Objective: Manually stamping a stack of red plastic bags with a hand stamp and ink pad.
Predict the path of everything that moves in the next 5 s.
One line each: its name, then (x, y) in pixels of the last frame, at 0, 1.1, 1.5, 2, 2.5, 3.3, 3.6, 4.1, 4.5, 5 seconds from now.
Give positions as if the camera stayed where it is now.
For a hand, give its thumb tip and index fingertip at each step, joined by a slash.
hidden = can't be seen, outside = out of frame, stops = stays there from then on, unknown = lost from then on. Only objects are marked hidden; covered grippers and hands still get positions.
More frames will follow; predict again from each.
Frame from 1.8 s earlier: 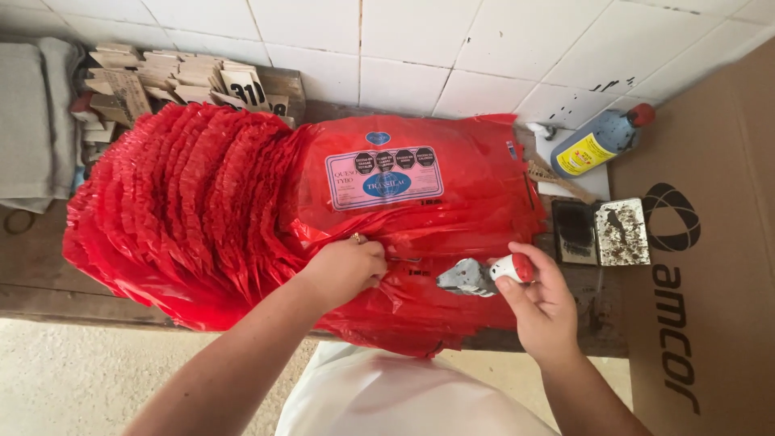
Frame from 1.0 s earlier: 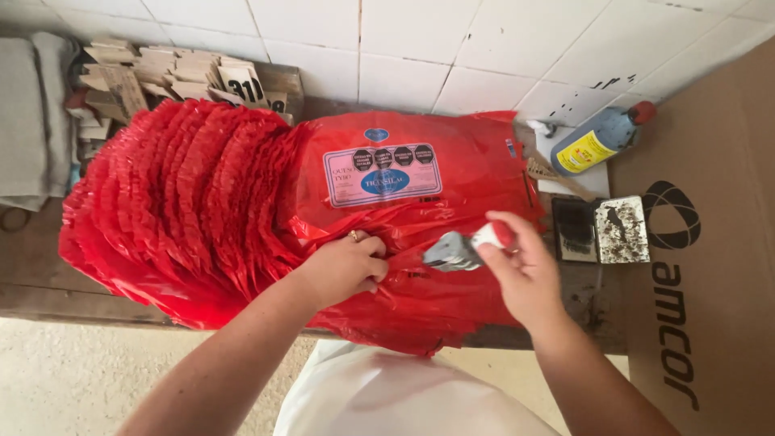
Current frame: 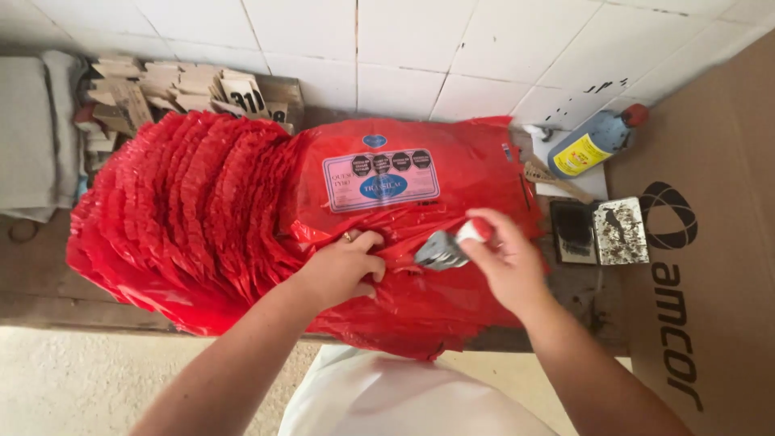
hand stamp with red and white handle: (453, 245) (500, 228) (608, 210) (596, 210) (469, 270) (458, 276) (416, 273) (498, 246) (612, 199) (604, 207)
left hand: (370, 297)/(374, 280) (371, 292)/(376, 273) (375, 266)/(375, 261) (375, 259)/(368, 254) (366, 299)/(377, 279) (369, 262)/(366, 265) (372, 265)/(369, 254) (367, 294)/(365, 282) (361, 315)/(366, 282) (370, 286)/(368, 282)
right hand: (464, 243)/(471, 212) (511, 230)/(525, 202) (618, 210)/(639, 185) (602, 208)/(620, 185) (476, 276)/(489, 238) (473, 284)/(482, 247) (415, 281)/(423, 251) (519, 244)/(531, 214) (625, 205)/(645, 178) (612, 210)/(631, 187)

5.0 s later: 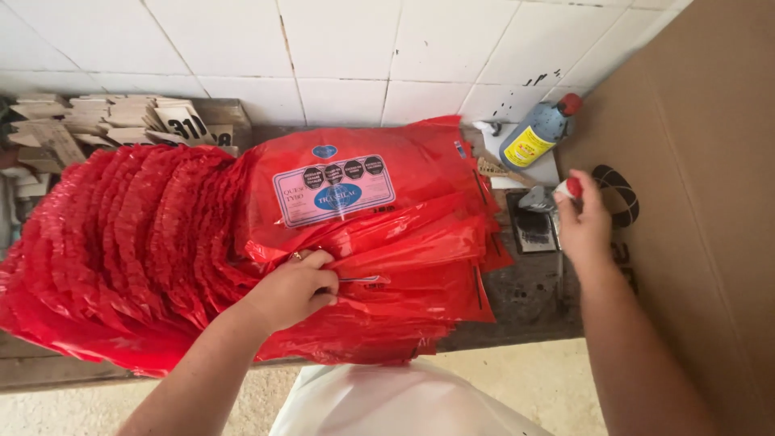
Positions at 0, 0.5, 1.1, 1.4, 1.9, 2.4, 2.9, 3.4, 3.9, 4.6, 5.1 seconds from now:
hand stamp with red and white handle: (551, 195) (558, 189) (367, 283) (421, 249) (444, 267) (377, 292) (419, 248) (439, 270) (420, 287) (369, 262) (409, 281)
left hand: (333, 301)/(330, 297) (323, 274)/(320, 269) (327, 296)/(321, 267) (324, 316)/(329, 293) (323, 290)/(324, 294) (321, 270)/(320, 272) (331, 297)/(328, 289) (335, 289)/(331, 286) (334, 278)/(330, 279) (325, 312)/(332, 291) (332, 277)/(330, 271)
right hand: (559, 196)/(573, 172) (568, 186)/(591, 169) (369, 296)/(371, 266) (437, 252)/(448, 215) (467, 268)/(473, 235) (382, 305)/(386, 274) (433, 249)/(441, 208) (457, 271)/(460, 240) (435, 291)/(434, 257) (370, 263)/(370, 231) (421, 285)/(425, 248)

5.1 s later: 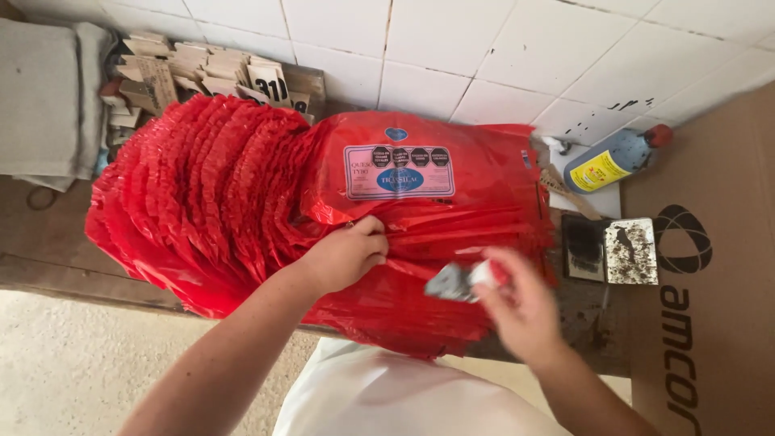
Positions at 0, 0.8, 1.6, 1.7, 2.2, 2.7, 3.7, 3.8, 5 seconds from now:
hand stamp with red and white handle: (465, 280) (541, 242) (613, 224) (607, 227) (469, 281) (446, 244) (471, 274) (468, 275) (613, 225)
left hand: (384, 261)/(382, 255) (379, 280)/(377, 271) (380, 258)/(377, 253) (381, 253)/(377, 251) (379, 241)/(374, 241) (382, 261)/(374, 246) (369, 267)/(371, 274) (363, 295)/(377, 268) (342, 271)/(365, 263)
right hand: (476, 287)/(488, 252) (557, 245)/(580, 220) (618, 226)/(637, 204) (615, 227)/(633, 207) (471, 290)/(486, 252) (453, 249)/(465, 214) (488, 280)/(496, 248) (486, 281)/(492, 250) (624, 229)/(635, 204)

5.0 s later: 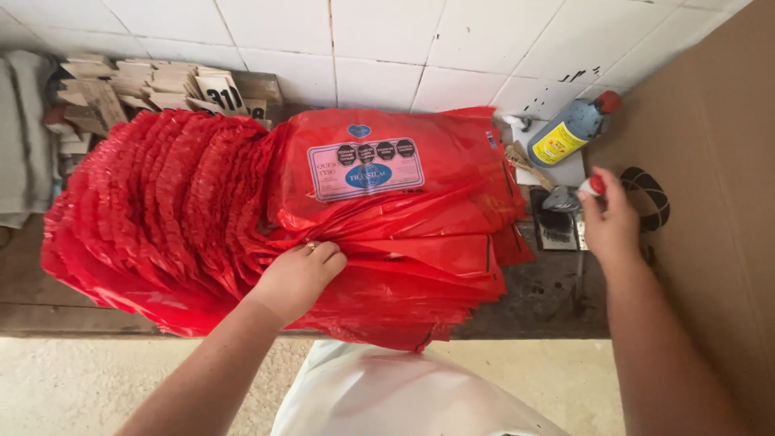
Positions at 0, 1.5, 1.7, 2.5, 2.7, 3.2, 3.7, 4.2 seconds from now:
hand stamp with red and white handle: (574, 194) (398, 243) (431, 270) (372, 241) (415, 258) (396, 280) (394, 284) (409, 268)
stack of red plastic bags with printed labels: (389, 222) (377, 221) (376, 220) (370, 218) (374, 219) stops
left hand: (317, 274)/(338, 263) (319, 291)/(337, 259) (327, 279)/(334, 263) (316, 293)/(330, 264) (326, 281)/(328, 265) (326, 263)/(316, 265) (327, 262)/(316, 262) (334, 269)/(331, 265)
right hand: (584, 196)/(592, 170) (412, 248)/(430, 213) (448, 277)/(471, 242) (380, 250)/(395, 217) (431, 262)/(456, 232) (410, 291)/(431, 259) (419, 272)/(425, 252) (436, 257)/(431, 240)

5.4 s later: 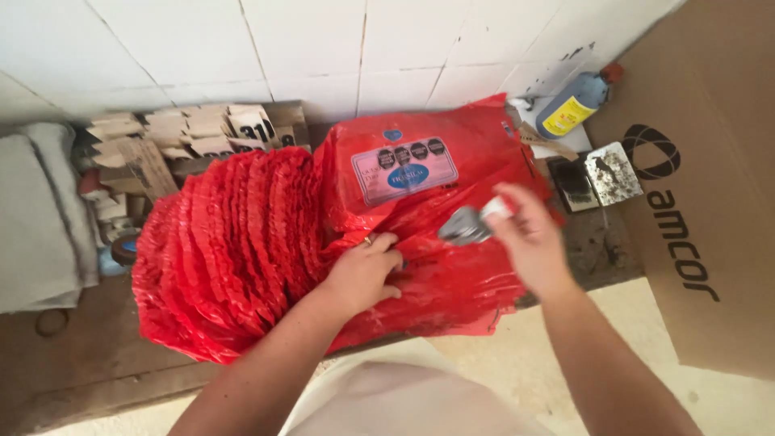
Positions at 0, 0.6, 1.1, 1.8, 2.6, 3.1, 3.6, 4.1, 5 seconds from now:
hand stamp with red and white handle: (477, 220) (624, 170) (595, 158) (450, 261) (480, 267) (446, 238) (453, 265) (434, 239) (432, 248)
left hand: (396, 296)/(396, 269) (401, 270)/(398, 266) (402, 266)/(389, 271) (392, 279)/(386, 261) (389, 260)/(382, 266) (394, 293)/(394, 272) (387, 258)/(382, 262) (393, 286)/(392, 270) (401, 280)/(385, 253)
right hand: (493, 217)/(501, 185) (631, 172)/(651, 147) (604, 157)/(613, 132) (456, 268)/(457, 234) (496, 269)/(497, 235) (455, 238)/(456, 204) (462, 271)/(468, 236) (439, 238)/(442, 204) (431, 251)/(431, 218)

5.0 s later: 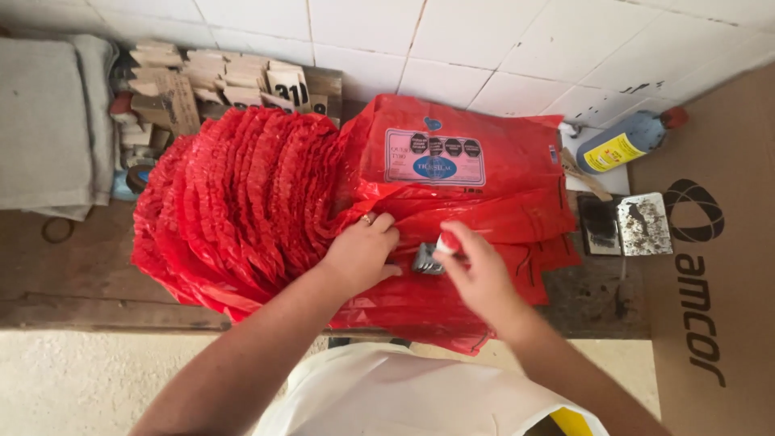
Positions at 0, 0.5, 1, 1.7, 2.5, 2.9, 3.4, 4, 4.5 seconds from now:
hand stamp with red and white handle: (435, 253) (601, 224) (630, 204) (596, 215) (477, 245) (509, 282) (476, 275) (424, 277) (427, 285)
left hand: (397, 277)/(388, 246) (392, 255)/(392, 250) (384, 293)/(389, 268) (392, 248)/(387, 257) (384, 300)/(389, 270) (385, 273)/(384, 281) (387, 247)/(384, 245) (413, 276)/(410, 263) (417, 279)/(415, 271)
right hand: (433, 256)/(442, 222) (615, 224)/(639, 205) (637, 207)/(655, 187) (618, 217)/(633, 192) (495, 247)/(510, 212) (533, 281)/(539, 259) (502, 279)/(503, 278) (431, 293)/(436, 261) (438, 298)/(438, 274)

